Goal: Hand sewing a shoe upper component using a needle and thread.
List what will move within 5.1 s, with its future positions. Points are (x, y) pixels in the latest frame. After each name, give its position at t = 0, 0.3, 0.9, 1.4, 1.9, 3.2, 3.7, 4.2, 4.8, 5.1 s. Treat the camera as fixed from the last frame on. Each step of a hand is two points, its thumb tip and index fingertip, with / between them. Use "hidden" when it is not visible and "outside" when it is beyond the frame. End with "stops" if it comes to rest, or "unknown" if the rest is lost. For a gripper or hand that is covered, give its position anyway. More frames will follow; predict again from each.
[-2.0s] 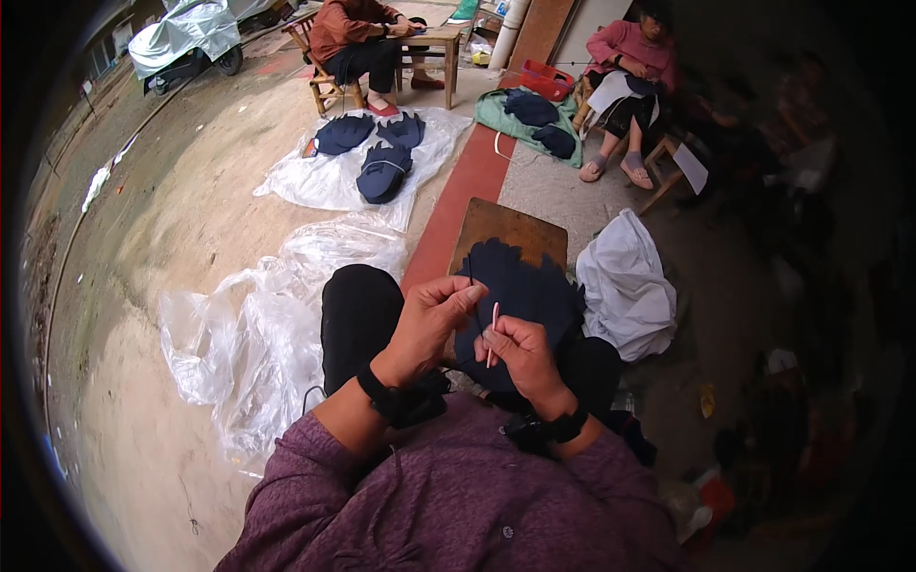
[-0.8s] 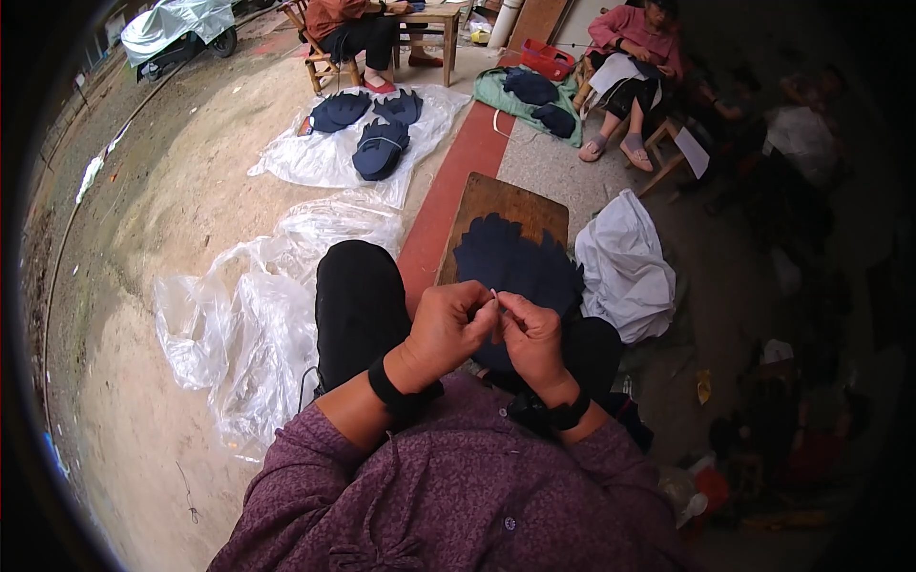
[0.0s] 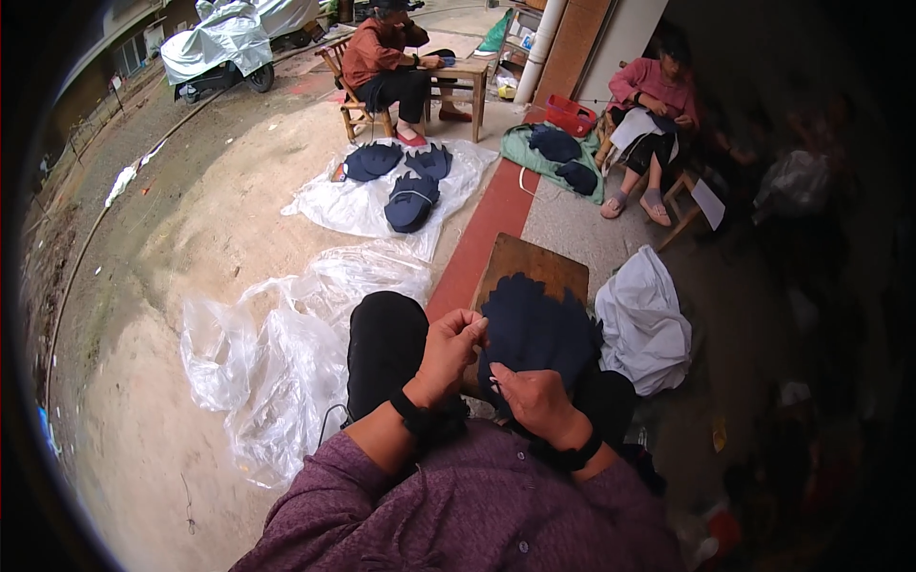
pink plastic needle: (492, 378) (505, 375) (611, 326) (590, 314) (542, 350) hidden (530, 376) (521, 374) (512, 337) (507, 318)
black thread cord: (485, 352) (497, 356) (470, 389) (465, 328) (379, 374) (380, 383) (381, 384) (413, 378) (450, 369) (468, 365)
left hand: (485, 321)/(487, 329) (491, 330)/(493, 339) (437, 399)/(438, 412) (356, 340)/(350, 331) (544, 359)/(554, 352) (533, 381)/(539, 372) (529, 384)/(526, 383) (522, 381)/(519, 380) (497, 370)/(496, 367) (488, 320)/(483, 317)
right hand: (501, 385)/(493, 368) (509, 376)/(503, 368) (614, 315)/(609, 327) (591, 312)/(588, 305) (543, 354)/(537, 333) (531, 383)/(539, 385) (536, 384)/(539, 386) (526, 383)/(525, 383) (508, 375)/(510, 374) (527, 359)/(538, 339)

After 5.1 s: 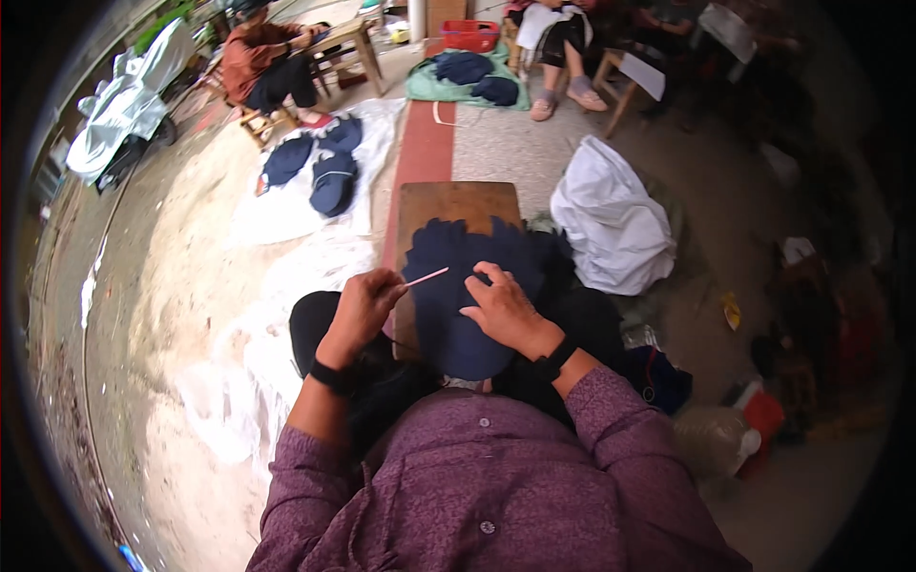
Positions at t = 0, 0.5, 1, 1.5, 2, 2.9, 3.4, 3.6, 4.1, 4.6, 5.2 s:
pink plastic needle: (424, 279) (426, 272) (422, 282) (422, 284) (424, 290) (422, 287) (426, 287) (431, 286) (434, 284) (440, 287) (456, 283)
black thread cord: (401, 343) (388, 339) (388, 328) (390, 340) (393, 351) (395, 346) hidden hidden hidden hidden hidden
left hand: (402, 290)/(398, 287) (408, 271)/(408, 272) (401, 282)/(403, 282) (404, 284)/(404, 283) (405, 293)/(404, 295) (408, 287)/(404, 290) (415, 292)/(409, 297) (423, 299)/(419, 301) (429, 307)/(427, 306) (430, 311)/(431, 309) (431, 284)/(428, 284)
right hand: (467, 311)/(470, 286) (451, 326)/(454, 286) (451, 334)/(447, 296) stops

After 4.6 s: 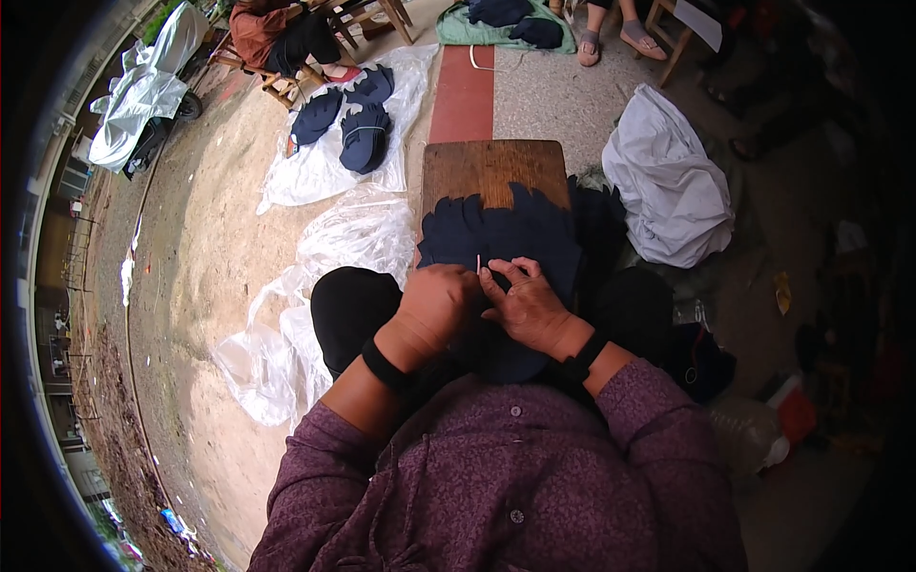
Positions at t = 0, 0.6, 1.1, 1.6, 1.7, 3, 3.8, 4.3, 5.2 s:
pink plastic needle: (478, 266) (498, 257) (491, 254) hidden hidden (521, 258) (506, 255) (530, 252) (525, 251)
left hand: (467, 293)/(467, 291) (470, 258)/(467, 257) (476, 266)/(470, 249) (485, 275)/(475, 247) (489, 275)/(477, 246) (511, 260)/(509, 254) (485, 252)/(486, 248) (514, 249)/(505, 243) (530, 314)/(527, 273)
right hand: (488, 313)/(482, 274) (488, 313)/(485, 275) (507, 262)/(505, 250) (502, 255)/(504, 252) (501, 257)/(507, 256) (530, 263)/(542, 259) (531, 283)/(543, 256) (536, 260)/(544, 247) (543, 256)/(545, 250)

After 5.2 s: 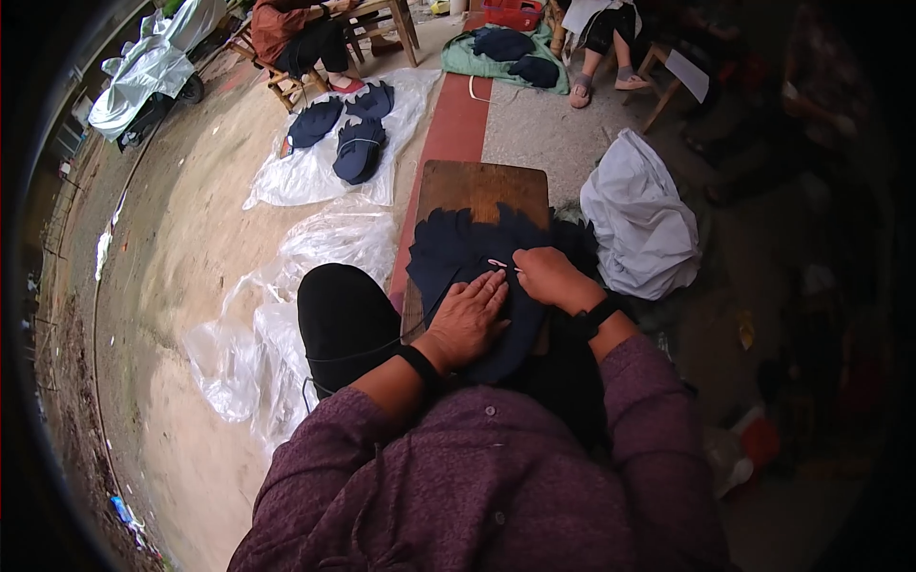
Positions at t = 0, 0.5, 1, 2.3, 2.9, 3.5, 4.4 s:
pink plastic needle: (504, 266) (561, 276) hidden hidden (669, 357) (599, 314) (634, 274)
black thread cord: (375, 352) (393, 305) (394, 307) (334, 385) (327, 385) (322, 386) (603, 267)
right hand: (520, 272)/(522, 267) (565, 281)/(572, 281) (534, 275)/(535, 267) (679, 328)/(686, 329) (655, 332)/(659, 317) (595, 312)/(588, 309) (639, 276)/(635, 269)

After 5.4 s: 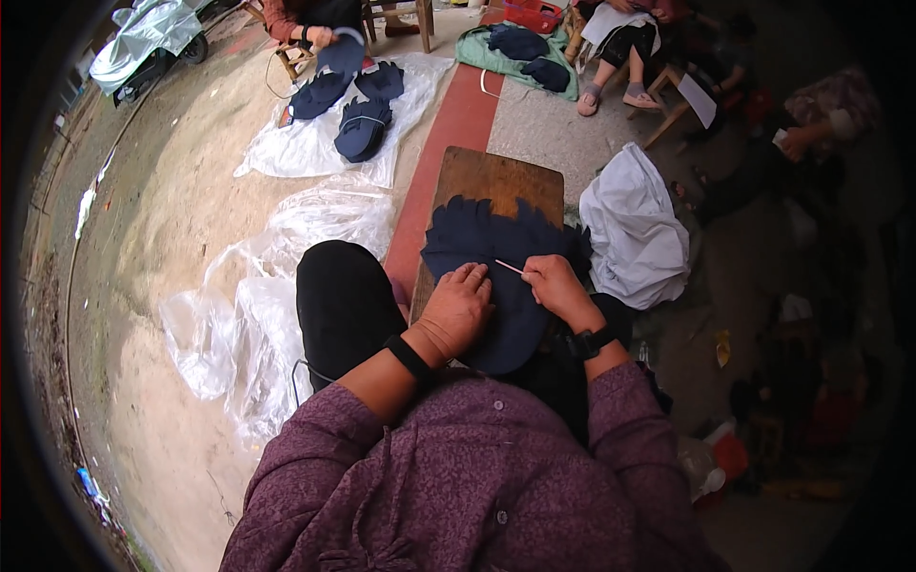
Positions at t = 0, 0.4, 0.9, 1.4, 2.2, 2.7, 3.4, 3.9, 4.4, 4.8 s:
pink plastic needle: (515, 269) (541, 255) (537, 260) (564, 266) (571, 271) (538, 260) (514, 269) (509, 271) (500, 268) (509, 271)
left hand: (488, 308)/(488, 280) (498, 315)/(505, 285) stops
right hand: (524, 275)/(528, 282) (540, 265)/(546, 260) (550, 271)/(550, 265) (576, 276)/(577, 272) (581, 281)/(584, 278) (544, 274)/(548, 266) (527, 268)/(530, 270) (522, 274)/(525, 275) (512, 267)/(513, 269) (518, 276)/(518, 278)

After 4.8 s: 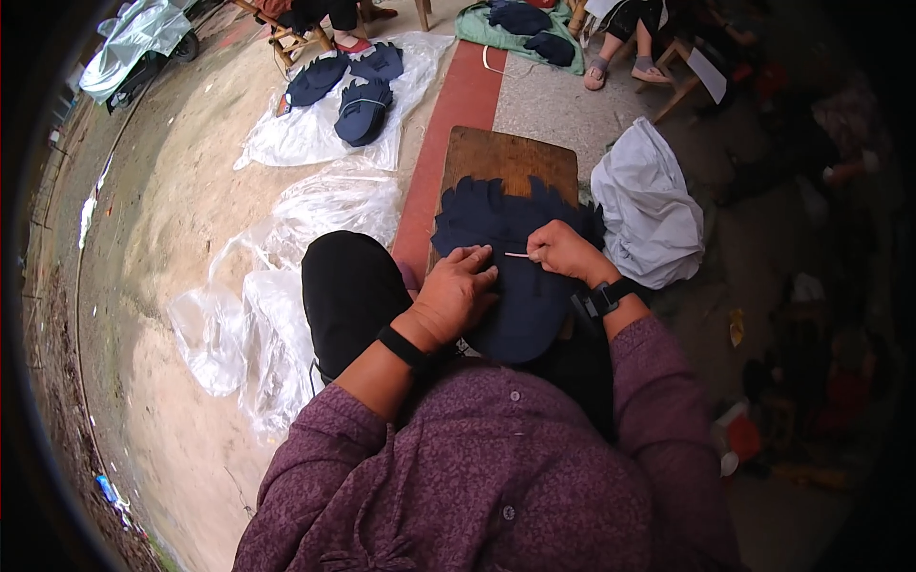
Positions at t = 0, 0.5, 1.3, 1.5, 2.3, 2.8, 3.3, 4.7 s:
pink plastic needle: (522, 255) (508, 250) (518, 250) (513, 249) (467, 232) (489, 230) hidden (490, 263)
left hand: (486, 296)/(497, 268) (490, 289)/(496, 270) (498, 256)/(496, 247) (487, 260)/(490, 252) (453, 219)/(454, 227) (492, 220)/(497, 223) (361, 191)/(374, 187) (473, 271)/(471, 269)
right hand: (532, 260)/(532, 261) (516, 250)/(516, 253) (512, 280)/(509, 257) (506, 285)/(510, 255) (511, 287)/(512, 258) (507, 288)/(510, 258) (504, 286)/(508, 258) (523, 286)/(549, 248)

